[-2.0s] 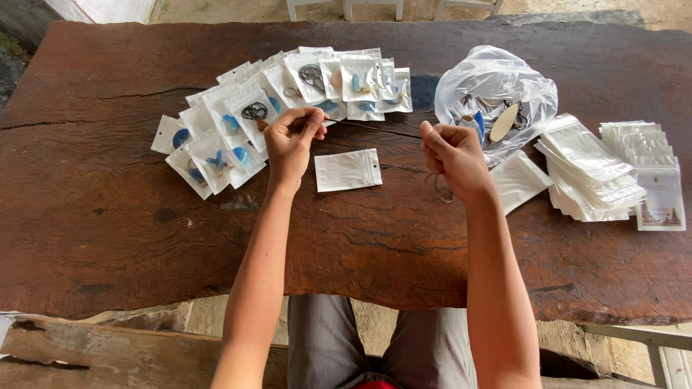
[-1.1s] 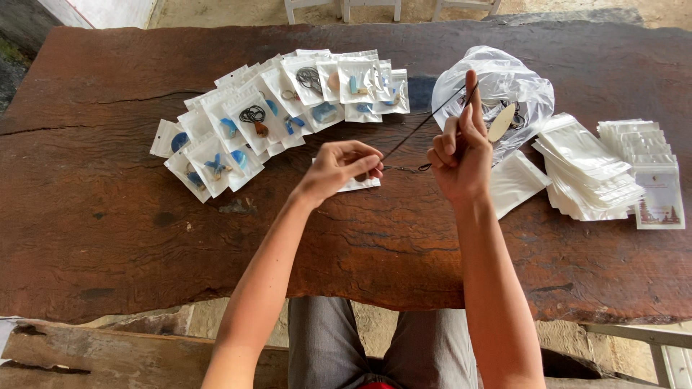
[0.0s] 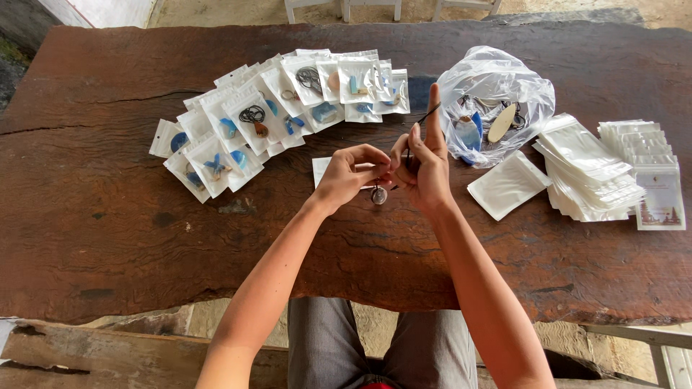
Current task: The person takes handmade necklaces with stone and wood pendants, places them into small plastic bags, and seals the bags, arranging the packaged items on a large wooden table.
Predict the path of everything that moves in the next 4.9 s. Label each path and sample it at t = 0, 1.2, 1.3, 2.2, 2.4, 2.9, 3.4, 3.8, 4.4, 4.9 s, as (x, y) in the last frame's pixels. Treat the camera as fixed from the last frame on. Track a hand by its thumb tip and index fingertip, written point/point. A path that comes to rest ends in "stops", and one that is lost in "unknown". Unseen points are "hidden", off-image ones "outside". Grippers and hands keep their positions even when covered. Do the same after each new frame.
black cord necklace with round brown pendant: (391, 175) (391, 177) (397, 172) (406, 168) (409, 168) (406, 166) (400, 163) (398, 164) (402, 165) (393, 164)
left hand: (392, 168)/(390, 161) (388, 192)/(400, 155) (387, 194)/(397, 155) (388, 203)/(404, 171) (392, 209)/(409, 179) (392, 208)/(411, 170) (400, 183)/(407, 177) (398, 179)/(400, 157) (397, 178)/(404, 179) (392, 175)/(396, 173)
right hand: (417, 126)/(436, 88) (429, 121)/(424, 97) (445, 112)/(434, 100) (445, 110)/(434, 108) (441, 112)/(431, 111) (437, 112)/(427, 114) (432, 119)/(420, 120) (429, 120)/(418, 120) stops

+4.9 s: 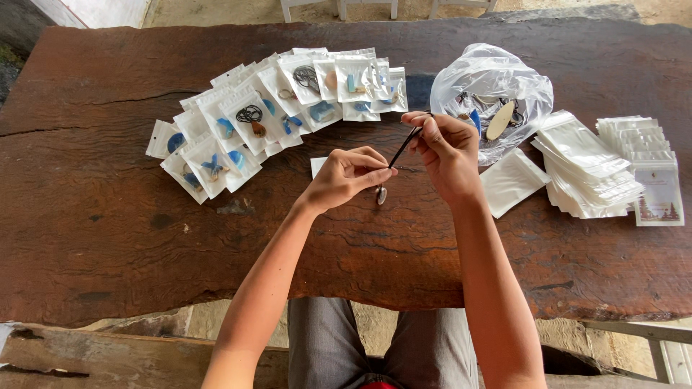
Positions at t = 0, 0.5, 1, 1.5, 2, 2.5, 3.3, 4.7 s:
black cord necklace with round brown pendant: (391, 163) (388, 160) (376, 136) (386, 152) (353, 137) (345, 143) (353, 151) (364, 153)
left hand: (391, 174)/(394, 172) (385, 173)/(389, 167) (366, 139)/(366, 137) (382, 164)/(384, 153) (348, 127)/(347, 124) (338, 122)/(338, 119) (350, 126)/(351, 127) (364, 135)/(364, 135)
right hand: (428, 122)/(416, 123) (430, 120)/(418, 127) (423, 117)/(415, 126) (430, 116)/(425, 113) (383, 142)/(378, 137) (361, 157)/(356, 154) (371, 146)/(370, 125) (363, 153)/(359, 140)

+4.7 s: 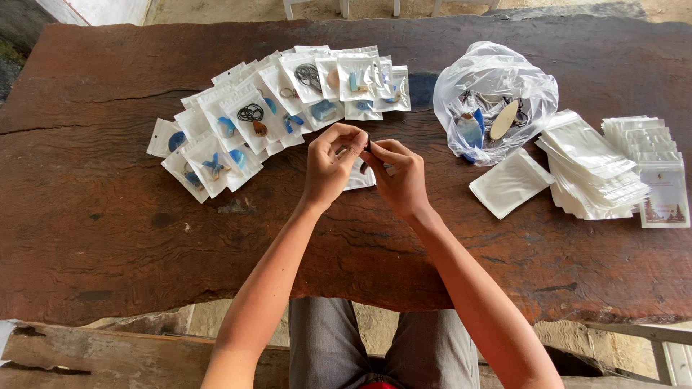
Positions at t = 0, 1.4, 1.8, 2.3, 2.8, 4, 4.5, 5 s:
left hand: (366, 135)/(366, 135) (366, 138)/(366, 139) (369, 138)/(366, 127) (370, 134)/(365, 128) (376, 145)/(367, 131) (381, 147)/(370, 128) (381, 144)/(370, 129) (371, 143)/(368, 133)

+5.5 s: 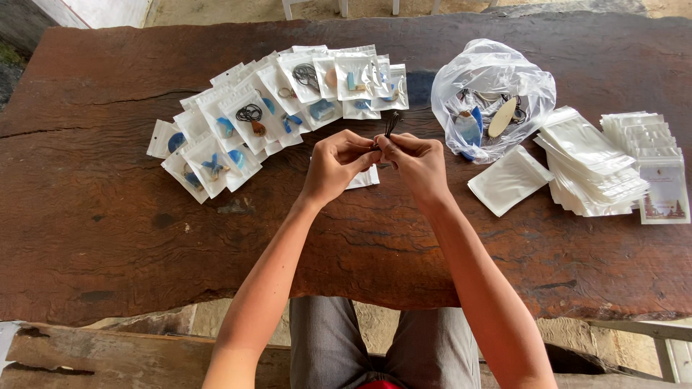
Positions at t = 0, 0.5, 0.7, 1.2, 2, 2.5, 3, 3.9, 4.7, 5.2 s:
black cord necklace with round brown pendant: (382, 140) (382, 143) (382, 143) (381, 143) (374, 150) (374, 154) (371, 156) (369, 160) (370, 151) (374, 151)
left hand: (384, 155)/(376, 143) (382, 149)/(376, 146) (380, 147)/(376, 151) (380, 149)/(376, 153) (375, 153)/(370, 155) (374, 147)/(375, 146) (372, 148)/(375, 151) (373, 143)/(378, 153) (367, 145)/(367, 140) (372, 146)/(370, 143)
right hand: (376, 139)/(377, 137) (378, 143)/(378, 137) (380, 140)/(378, 133) (374, 142)/(383, 117) (381, 146)/(377, 140) (382, 150)/(378, 145) (378, 151)/(373, 139) (377, 152)/(375, 150) (375, 145)/(369, 134) (372, 144)/(370, 130)

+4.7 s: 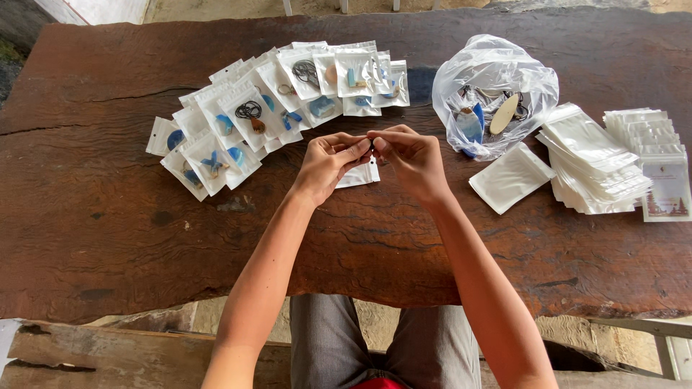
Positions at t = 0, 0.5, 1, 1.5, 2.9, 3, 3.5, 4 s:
black cord necklace with round brown pendant: (371, 148) (375, 148) (378, 144) (396, 143) (388, 140) (384, 141) (377, 148) (378, 150)
small white zip pouch with clear front: (350, 171) (350, 171) (350, 171) (352, 166) (362, 153) stops
left hand: (368, 142)/(368, 137) (373, 143)/(371, 139) (373, 143)/(366, 145) (374, 185)/(367, 144) (390, 170)/(371, 126) stops
right hand: (376, 142)/(370, 130) (373, 141)/(371, 127) (372, 140)/(367, 135) (393, 129)/(391, 123) (388, 122)/(391, 116) (387, 128)/(390, 121) (379, 133)/(380, 128) (385, 141)/(383, 136)

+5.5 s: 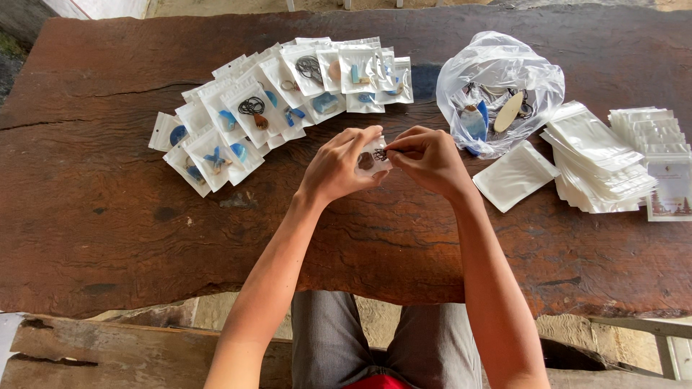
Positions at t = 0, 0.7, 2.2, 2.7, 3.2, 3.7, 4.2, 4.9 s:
black cord necklace with round brown pendant: (373, 157) (372, 156) (380, 126) (375, 124) (364, 137) stops
small white zip pouch with clear front: (364, 158) (364, 155) (369, 124) (364, 123) (354, 134) (358, 132) (354, 130) (351, 130)
left hand: (385, 174)/(380, 130) (384, 170)/(379, 126) (380, 144)/(361, 119) (376, 141)/(368, 130) (363, 133)/(356, 124) (369, 133)/(357, 119) (365, 130)/(353, 117) (362, 126)/(349, 111)
right hand: (391, 159)/(387, 148) (389, 156)/(384, 144) (399, 132)/(398, 121) (394, 134)/(393, 123) (385, 142)/(378, 137) (384, 139)/(388, 128) (381, 138)/(385, 124) (384, 131)/(380, 124)

